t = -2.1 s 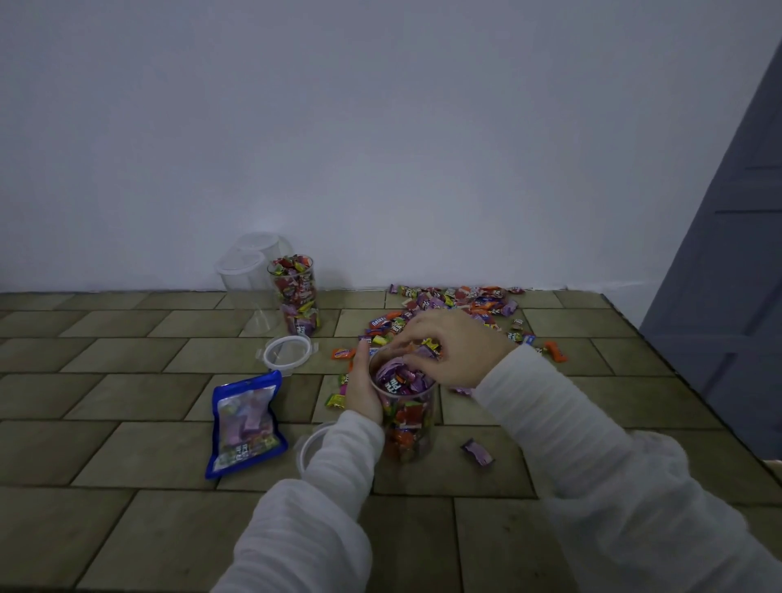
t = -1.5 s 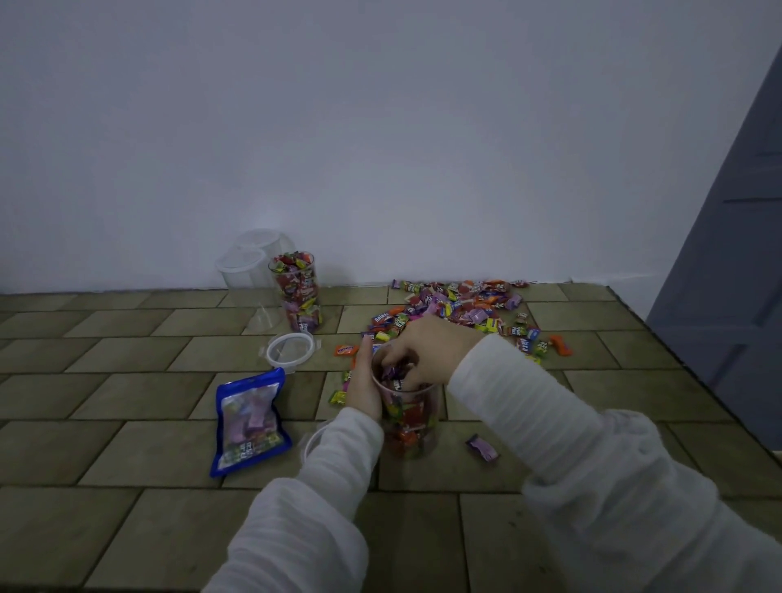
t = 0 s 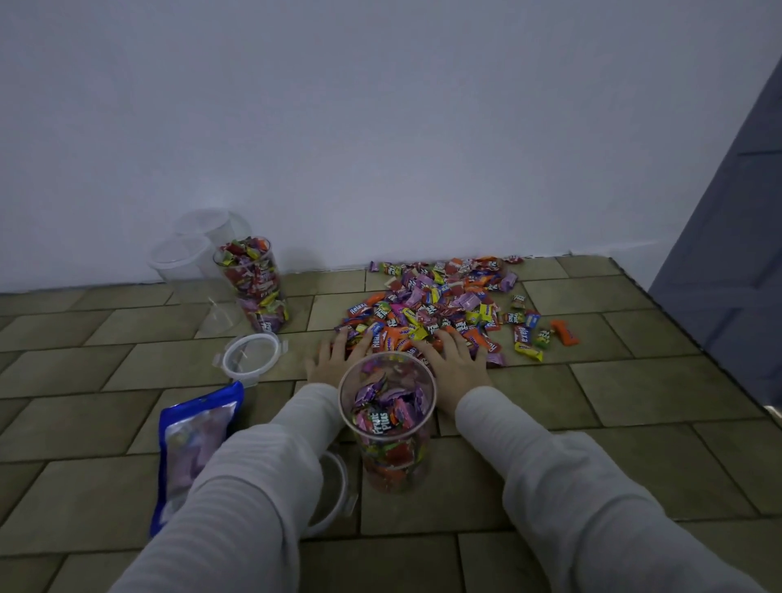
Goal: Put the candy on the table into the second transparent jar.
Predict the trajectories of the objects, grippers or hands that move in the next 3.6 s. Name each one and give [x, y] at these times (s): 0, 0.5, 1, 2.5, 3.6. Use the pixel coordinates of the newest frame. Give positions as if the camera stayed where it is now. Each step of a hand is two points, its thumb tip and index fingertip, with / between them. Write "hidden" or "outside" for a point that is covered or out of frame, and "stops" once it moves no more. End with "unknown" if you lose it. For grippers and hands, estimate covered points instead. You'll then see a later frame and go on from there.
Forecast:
handful of wrapped candies: hidden hidden [344, 349] [337, 325] [378, 394]
handful of wrapped candies: hidden hidden [431, 342] [421, 307] [417, 312]
left hand: [388, 376]/[368, 328] [386, 366]/[367, 334] [370, 359]/[363, 350] [356, 306]/[344, 304] [319, 343]/[385, 352]
right hand: [404, 381]/[414, 336] [405, 370]/[417, 332] [420, 348]/[423, 338] [411, 283]/[415, 272] [410, 295]/[420, 273]

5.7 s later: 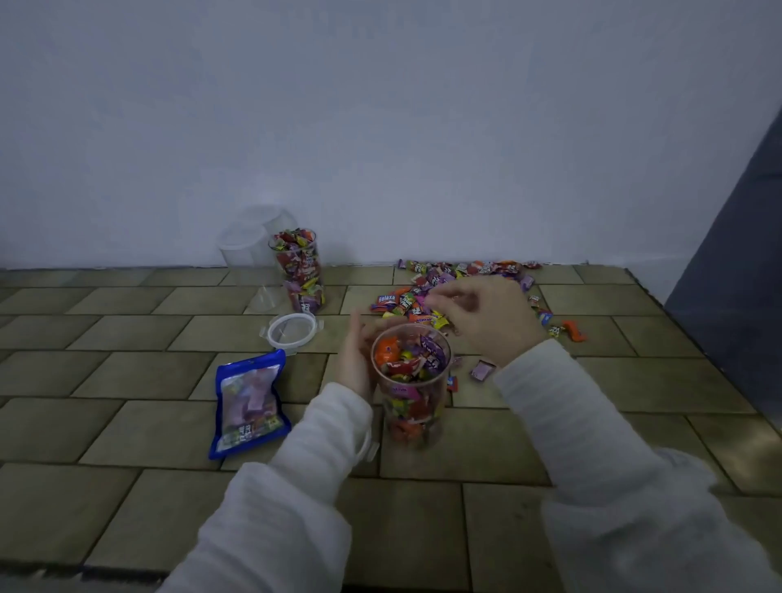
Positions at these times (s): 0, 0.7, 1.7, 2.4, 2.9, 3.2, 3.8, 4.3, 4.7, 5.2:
handful of wrapped candies: hidden hidden [362, 332] [363, 295] hidden hidden hidden hidden hidden hidden
handful of wrapped candies: hidden hidden [444, 325] [445, 285] [441, 292] [440, 294] [414, 339] [406, 355] hidden hidden
left hand: [361, 308]/[412, 327] [383, 370]/[368, 329] [368, 339]/[367, 331] [375, 294]/[377, 280] [400, 309]/[400, 296] [353, 304]/[390, 304] [360, 314]/[419, 324] [363, 316]/[420, 326] stops
right hand: [429, 295]/[426, 291] [428, 372]/[436, 336] [437, 333]/[431, 320] [459, 260]/[440, 247] [459, 268]/[443, 256] [460, 270]/[443, 259] [418, 293]/[402, 292] [395, 340]/[386, 319] [391, 353]/[389, 337] [383, 350]/[378, 329]

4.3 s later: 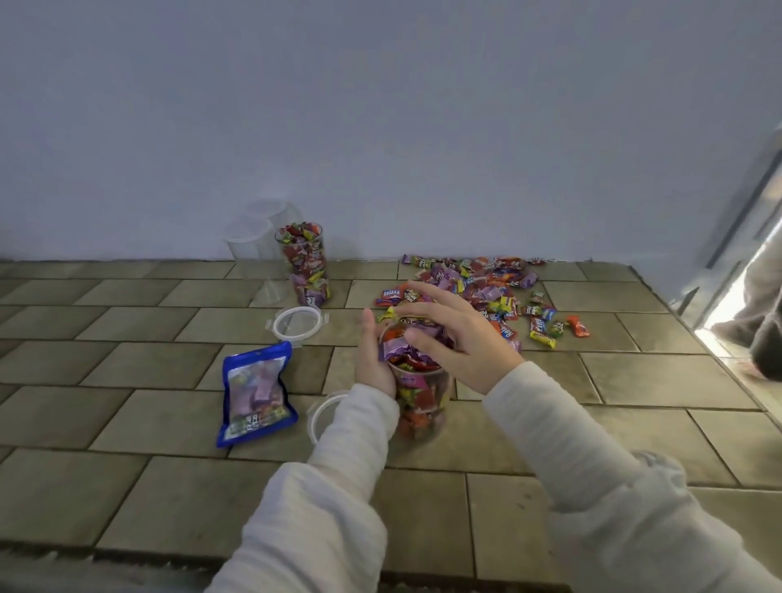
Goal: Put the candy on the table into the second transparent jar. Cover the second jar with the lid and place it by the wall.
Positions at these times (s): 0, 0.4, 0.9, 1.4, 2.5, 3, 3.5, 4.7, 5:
transparent plastic jar: [418, 383] [417, 384] [416, 384] [417, 382] [417, 378] [421, 372] [402, 273] [353, 239] [353, 243]
clear lid with white rim: [334, 419] [334, 419] [334, 419] [334, 419] [342, 425] [345, 419] [340, 326] [358, 284] [359, 289]
left hand: [371, 308]/[426, 318] [372, 312]/[423, 326] [375, 311]/[421, 321] [377, 313]/[418, 323] [343, 381]/[354, 374] [324, 393]/[333, 376] [323, 335]/[326, 338] [353, 295]/[352, 301] [351, 298]/[349, 302]
right hand: [403, 331]/[393, 310] [398, 343]/[396, 329] [390, 341]/[385, 320] [402, 339]/[385, 324] [402, 400]/[415, 323] [402, 388]/[415, 318] [372, 272]/[395, 228] [326, 226]/[346, 207] [324, 230]/[351, 210]

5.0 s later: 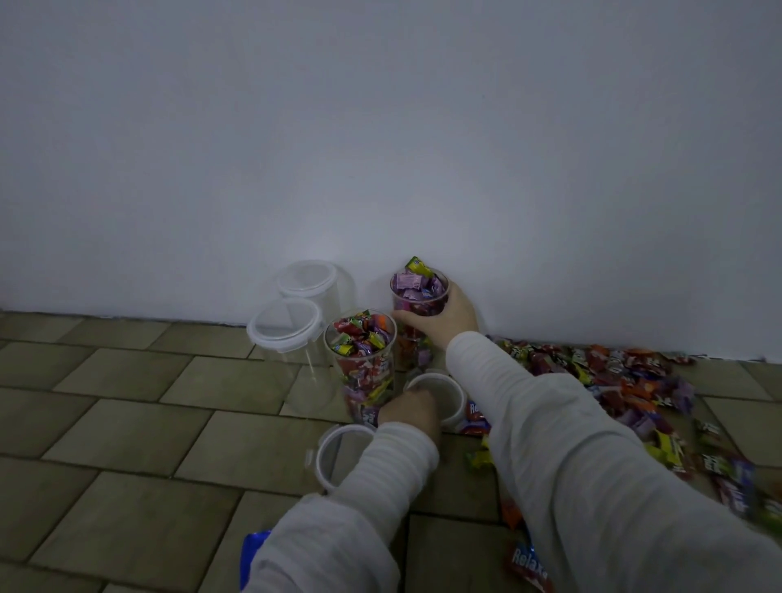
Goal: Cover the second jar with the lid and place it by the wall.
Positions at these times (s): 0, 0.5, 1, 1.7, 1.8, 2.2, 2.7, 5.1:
transparent plastic jar: [299, 358] [299, 358] [296, 360] [377, 401] [439, 422] [676, 583] outside outside
clear lid with white rim: [285, 322] [285, 322] [285, 322] [370, 315] [440, 339] [729, 527] outside outside
left hand: [423, 411]/[418, 412] [390, 377]/[385, 362] [318, 362]/[266, 334] [407, 400]/[320, 313] [478, 419]/[391, 330] outside/[648, 478] outside/[707, 575] outside/[688, 581]
right hand: [390, 315]/[423, 280] [396, 301]/[393, 270] [313, 334]/[309, 322] [412, 354]/[404, 311] [482, 378]/[477, 335] [770, 568]/outside outside outside

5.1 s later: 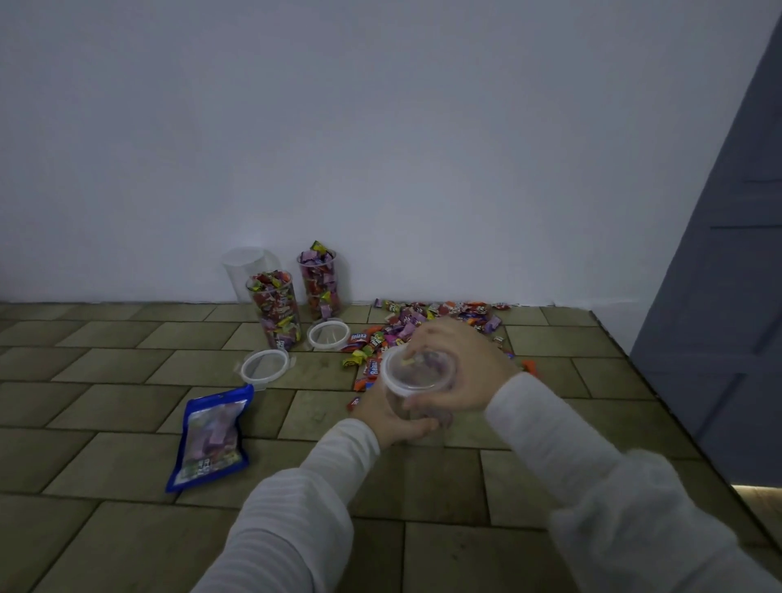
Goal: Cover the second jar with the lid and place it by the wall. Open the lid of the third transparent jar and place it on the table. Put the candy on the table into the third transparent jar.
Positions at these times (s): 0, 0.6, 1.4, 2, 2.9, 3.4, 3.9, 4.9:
clear lid with white rim: [418, 369] [462, 329] [497, 453] [479, 459] stops
handful of wrapped candies: hidden hidden hidden hidden [399, 303] [418, 305] [424, 307] [409, 295]
handful of wrapped candies: hidden hidden hidden hidden [474, 309] [444, 308] [444, 313] [444, 300]
left hand: [432, 429]/[420, 379] [438, 429]/[412, 381] [435, 429]/[409, 383] [371, 397]/[374, 363] [413, 304]/[395, 299] [435, 313]/[428, 298] [432, 320]/[421, 312] [416, 298]/[409, 301]
right hand: [401, 398]/[403, 360] [480, 309]/[470, 315] [508, 421]/[519, 436] [464, 356]/[469, 363] [466, 305]/[482, 303] [436, 305]/[448, 301] [438, 313]/[444, 309] [435, 294]/[437, 296]

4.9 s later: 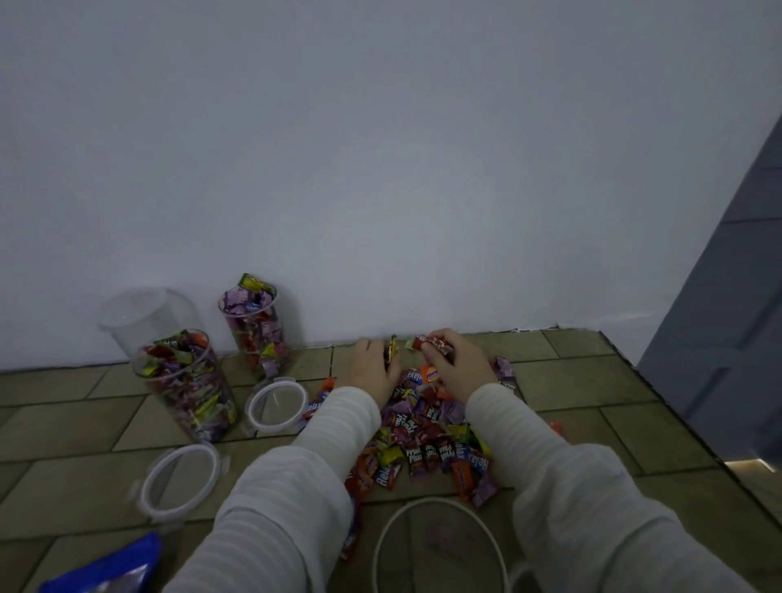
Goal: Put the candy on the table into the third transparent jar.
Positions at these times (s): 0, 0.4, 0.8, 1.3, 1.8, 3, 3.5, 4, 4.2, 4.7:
transparent plastic jar: [440, 569] [440, 569] [440, 569] [440, 569] [440, 569] [440, 569] [426, 553] [399, 539] stops
handful of wrapped candies: [390, 353] [367, 344] [376, 404] [395, 551] [395, 533] outside stops
handful of wrapped candies: [436, 350] [458, 333] [505, 354] [499, 428] [500, 418] [498, 414] [495, 415] [452, 429] [435, 445] [424, 457]
left hand: [397, 349]/[385, 350] [378, 332]/[370, 354] [382, 354]/[376, 390] [419, 458]/[420, 449] [410, 468]/[404, 470] [415, 466]/[413, 445] [363, 455]/[449, 493] [333, 447]/[415, 487] [331, 446]/[412, 488] [345, 447]/[411, 487]
right hand: [424, 343]/[425, 344] [452, 313]/[450, 325] [499, 321]/[486, 339] [502, 397]/[480, 403] [504, 391]/[487, 401] [498, 384]/[479, 393] [497, 383]/[480, 387] [441, 408]/[424, 399] [422, 424]/[415, 428] [398, 454]/[391, 452]

